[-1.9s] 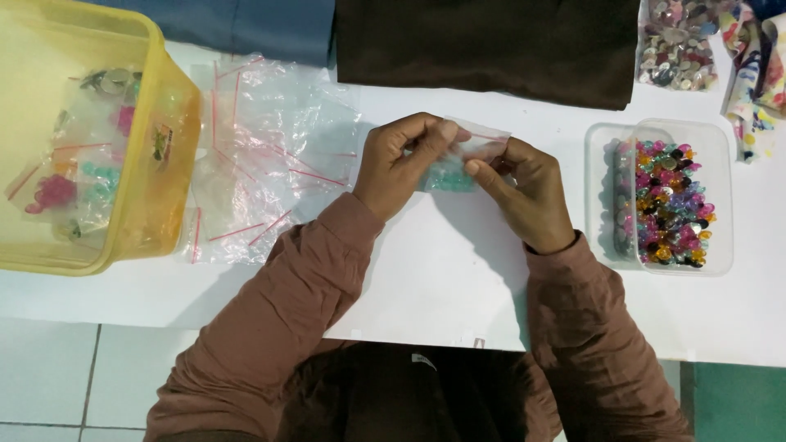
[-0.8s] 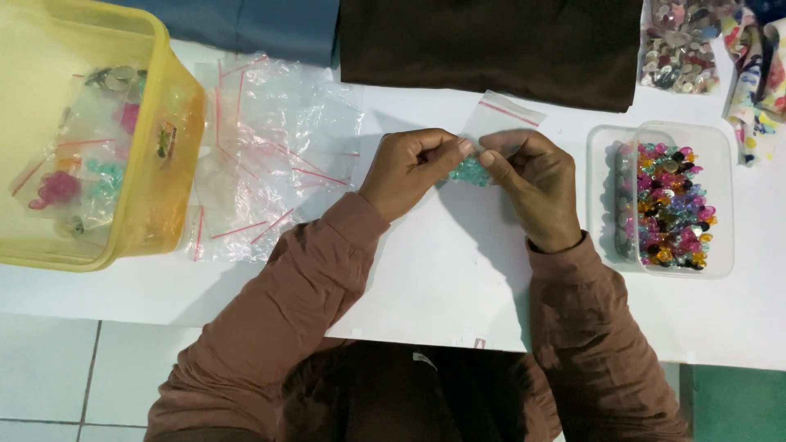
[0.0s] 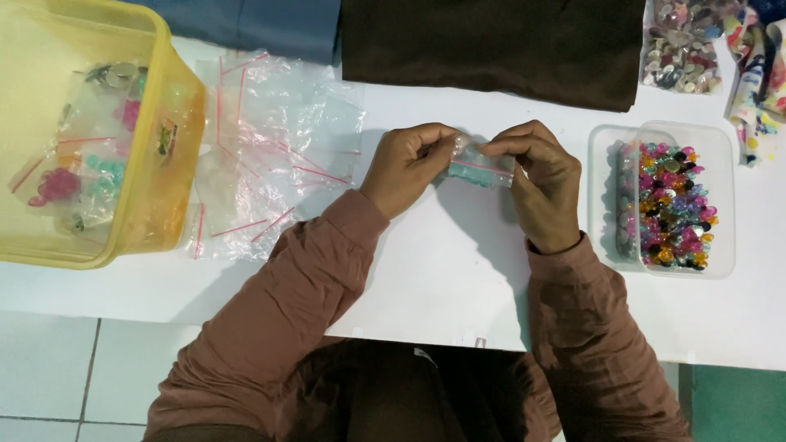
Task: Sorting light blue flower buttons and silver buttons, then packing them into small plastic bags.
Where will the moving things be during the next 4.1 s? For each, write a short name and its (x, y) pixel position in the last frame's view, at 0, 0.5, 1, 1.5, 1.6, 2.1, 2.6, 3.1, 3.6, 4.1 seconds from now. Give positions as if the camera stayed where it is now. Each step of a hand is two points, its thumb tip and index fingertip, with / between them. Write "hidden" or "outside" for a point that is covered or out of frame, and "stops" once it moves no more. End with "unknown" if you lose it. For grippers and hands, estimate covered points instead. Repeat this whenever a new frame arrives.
small zip bag of light blue flower buttons: (476, 167) (479, 138) (470, 170) (468, 156) (463, 159) (462, 166) (473, 144) (470, 132) (477, 150) (481, 155)
left hand: (454, 138)/(468, 150) (458, 129)/(468, 124) (464, 144)/(456, 109) (468, 150)/(469, 123) (468, 147)/(470, 126) (473, 152)/(474, 126) (466, 136)/(463, 99) (463, 147)/(456, 88) (469, 170)/(479, 111) (474, 164)/(476, 112)
right hand: (497, 150)/(484, 146) (475, 158)/(482, 143) (480, 162)/(475, 178) (508, 138)/(499, 116) (489, 148)/(488, 135) (491, 144)/(487, 141) (488, 148)/(499, 134) (481, 164)/(507, 125) (505, 142)/(540, 92) (521, 132)/(546, 99)

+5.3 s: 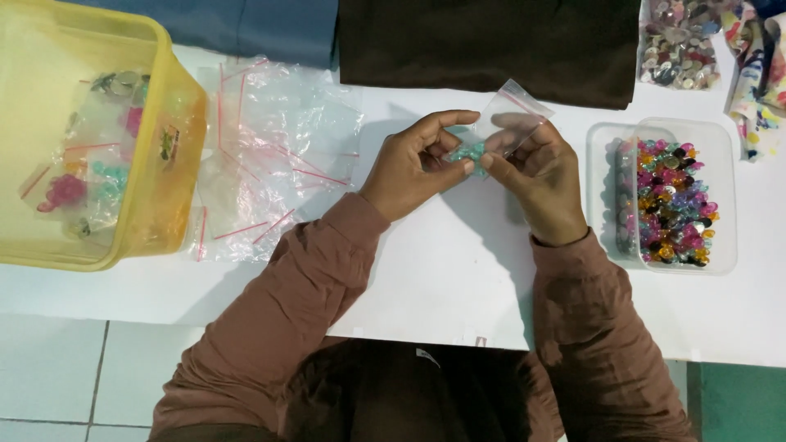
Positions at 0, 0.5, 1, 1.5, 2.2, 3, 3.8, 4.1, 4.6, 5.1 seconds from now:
small zip bag of light blue flower buttons: (489, 138) (488, 147) (492, 145) (485, 141) (4, 166) (24, 153) hidden hidden hidden hidden
left hand: (470, 167)/(475, 120) (470, 166)/(474, 126) (465, 162)/(476, 122) (456, 153)/(462, 111) outside (42, 199)/(66, 169) (631, 195)/(661, 183) (625, 174)/(630, 184) (658, 192)/(665, 182) (651, 191)/(664, 187)
right hand: (477, 159)/(495, 119) (529, 125)/(519, 112) (537, 122)/(527, 111) (523, 124)/(540, 101) (49, 106)/(16, 69) (73, 197)/(63, 142) (730, 223)/(736, 188) (675, 170)/(663, 157) (716, 220)/(714, 206) (695, 225)/(691, 211)

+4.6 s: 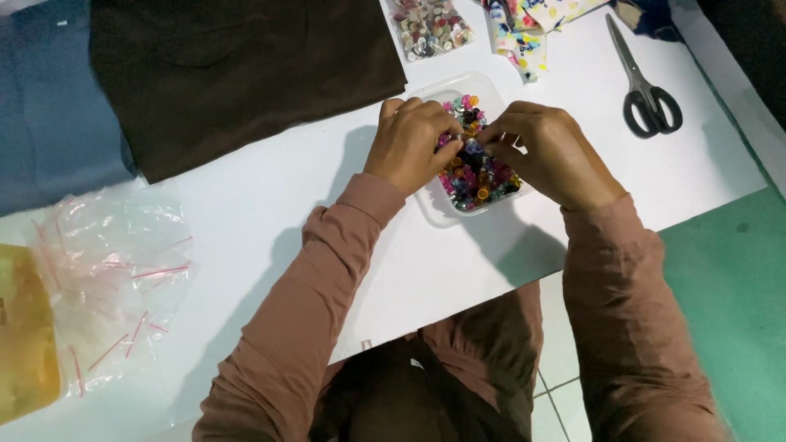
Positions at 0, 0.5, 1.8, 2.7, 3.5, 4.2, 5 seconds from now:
left hand: (457, 144)/(456, 135) (458, 145)/(464, 137) (475, 122)/(479, 122) (462, 137)/(462, 135) (452, 164)/(448, 162) (457, 116)/(455, 122) (279, 186)/(286, 152)
right hand: (490, 151)/(482, 141) (483, 162)/(472, 152) (497, 118)/(486, 120) (484, 135)/(484, 133) (486, 181)/(486, 171) (502, 135)/(493, 144) (320, 205)/(289, 168)

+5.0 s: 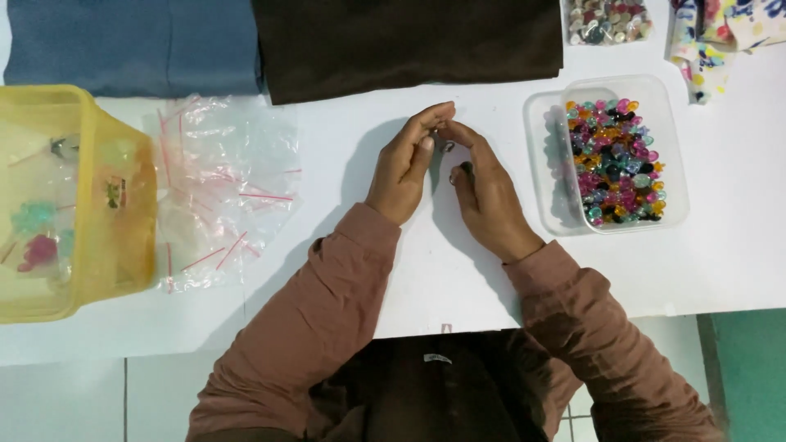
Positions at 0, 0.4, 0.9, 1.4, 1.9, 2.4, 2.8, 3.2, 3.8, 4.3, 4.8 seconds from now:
handful of silver buttons: (442, 139) (440, 161) (446, 149) (452, 157) (452, 167) (452, 171) (450, 169) (447, 168) stops
left hand: (426, 137)/(448, 103) (409, 129)/(429, 97) (440, 139)/(454, 108) (460, 146)/(465, 118) (455, 151)/(465, 124) (457, 152)/(465, 125) (462, 149)/(469, 123) (466, 145)/(474, 124) (465, 152)/(467, 113) (570, 134)/(581, 152) (604, 143)/(608, 146)
right hand: (459, 169)/(448, 122) (467, 178)/(453, 124) (465, 180)/(458, 129) (461, 187)/(456, 143) (457, 191)/(453, 149) (454, 191)/(450, 151) (444, 199)/(437, 150) (446, 197)/(440, 150) (550, 188)/(546, 161) (647, 179)/(632, 167) (636, 179)/(622, 168)

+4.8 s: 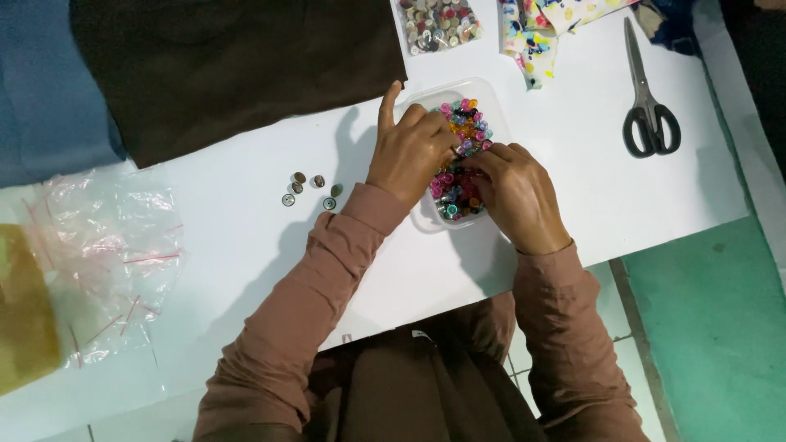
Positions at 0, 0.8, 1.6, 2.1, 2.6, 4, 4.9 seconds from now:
handful of silver buttons: (311, 189) (311, 189) (311, 189) (311, 189) (311, 189) (310, 197) (326, 188)
left hand: (449, 142)/(451, 146) (428, 149)/(437, 161) (466, 199)/(460, 182) (469, 186)/(464, 185) (452, 172)/(462, 162) (320, 200)/(313, 172) (328, 202)/(322, 170)
right hand: (479, 172)/(465, 164) (486, 178)/(473, 180) (502, 168)/(496, 156) (505, 165)/(496, 158) (469, 201)/(469, 191) (364, 221)/(358, 223) (328, 186)/(323, 181)

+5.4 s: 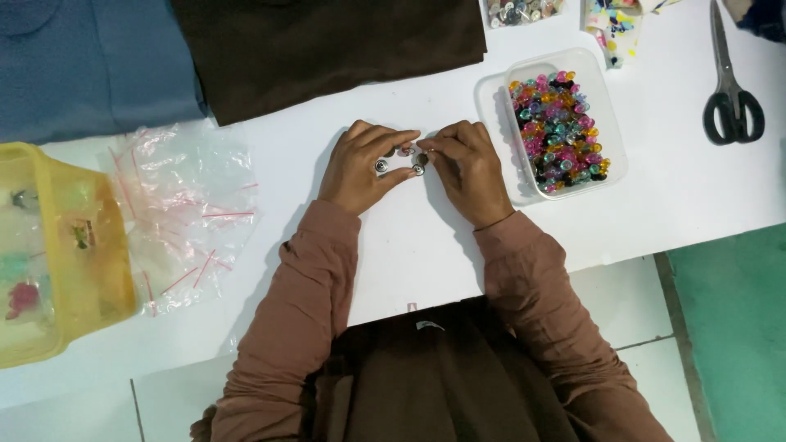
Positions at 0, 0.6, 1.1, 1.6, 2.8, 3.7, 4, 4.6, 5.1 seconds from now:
left hand: (412, 173)/(419, 134) (411, 162)/(422, 137) (405, 151)/(415, 139) (381, 144)/(399, 136) (401, 166)/(398, 164) (389, 173)/(386, 163) (396, 168)/(389, 167) (379, 178)/(372, 158) (401, 176)/(398, 143)
right hand: (433, 150)/(422, 145) (437, 153)/(429, 146) (422, 154)/(424, 150) (435, 149)/(427, 146) (415, 167)/(413, 149) (407, 179)/(394, 157) (409, 176)/(401, 148) (418, 170)/(413, 138) (425, 164)/(417, 142)

